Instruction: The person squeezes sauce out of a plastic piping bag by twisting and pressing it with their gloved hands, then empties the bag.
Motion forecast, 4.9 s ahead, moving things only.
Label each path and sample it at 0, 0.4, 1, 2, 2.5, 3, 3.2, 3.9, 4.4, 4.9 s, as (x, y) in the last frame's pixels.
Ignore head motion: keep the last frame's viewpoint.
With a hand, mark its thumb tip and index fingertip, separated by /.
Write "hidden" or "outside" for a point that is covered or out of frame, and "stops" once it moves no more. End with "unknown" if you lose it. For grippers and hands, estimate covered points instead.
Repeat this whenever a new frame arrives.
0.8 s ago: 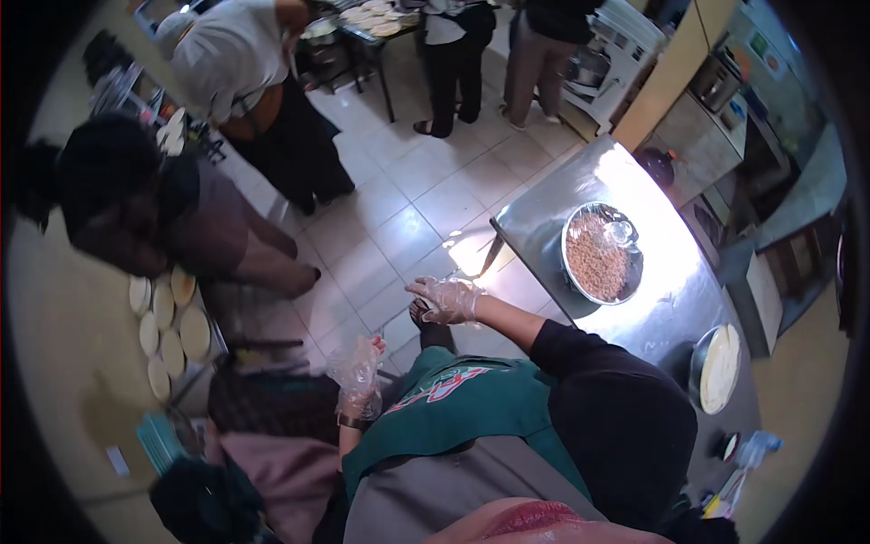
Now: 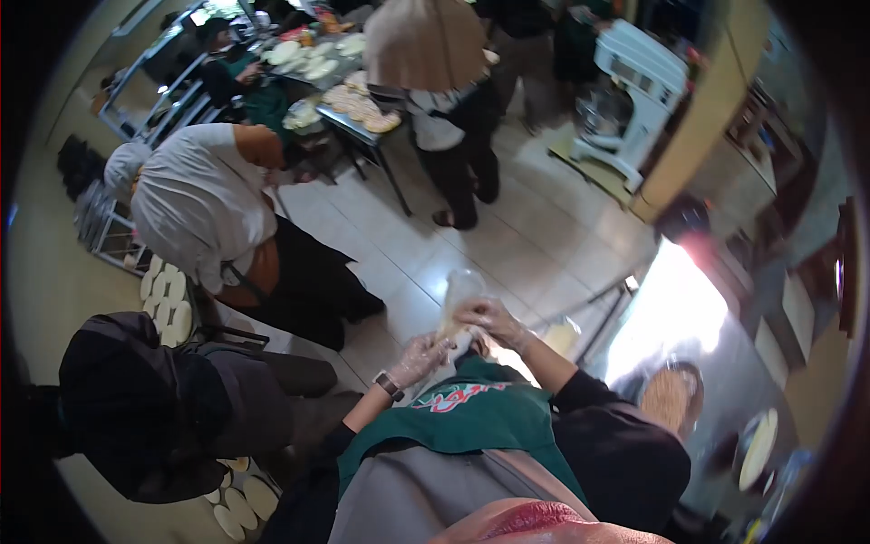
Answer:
clear plastic piping bag: (461, 299) (442, 214) (515, 103) (552, 41) (508, 14) outside outside outside outside outside
left hand: (448, 343)/(450, 351) (438, 242)/(442, 251) (510, 111)/(512, 120) (554, 32)/(556, 36) (521, 13)/(520, 16) outside/(513, 2) outside outside outside outside
right hand: (461, 315)/(455, 315) (451, 210)/(447, 216) (523, 104)/(521, 104) (550, 41)/(549, 46) (519, 28)/(520, 30) (508, 9)/(508, 11) outside outside outside outside

